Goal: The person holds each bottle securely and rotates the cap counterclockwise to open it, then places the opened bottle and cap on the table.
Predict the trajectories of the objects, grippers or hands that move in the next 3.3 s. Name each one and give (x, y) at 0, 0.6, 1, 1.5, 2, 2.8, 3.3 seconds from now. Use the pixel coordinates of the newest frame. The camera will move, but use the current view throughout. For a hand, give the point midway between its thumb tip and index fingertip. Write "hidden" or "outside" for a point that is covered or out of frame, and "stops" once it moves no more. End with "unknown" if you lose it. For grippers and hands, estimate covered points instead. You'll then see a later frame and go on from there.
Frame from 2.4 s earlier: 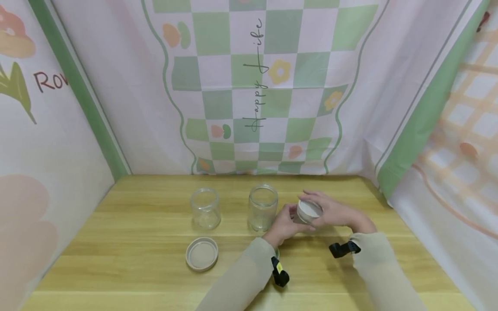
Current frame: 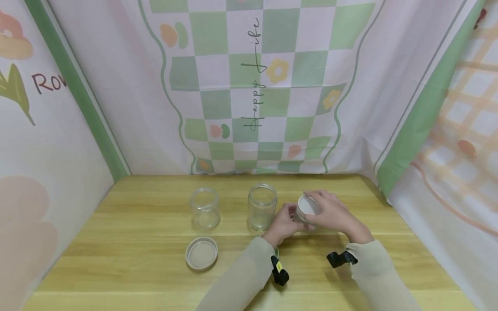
white plastic jar lid: (310, 206) (309, 205) (309, 204) (311, 204) (315, 204) (325, 217) (326, 241)
right hand: (314, 203) (313, 203) (314, 203) (316, 201) (320, 200) (329, 217) (337, 238)

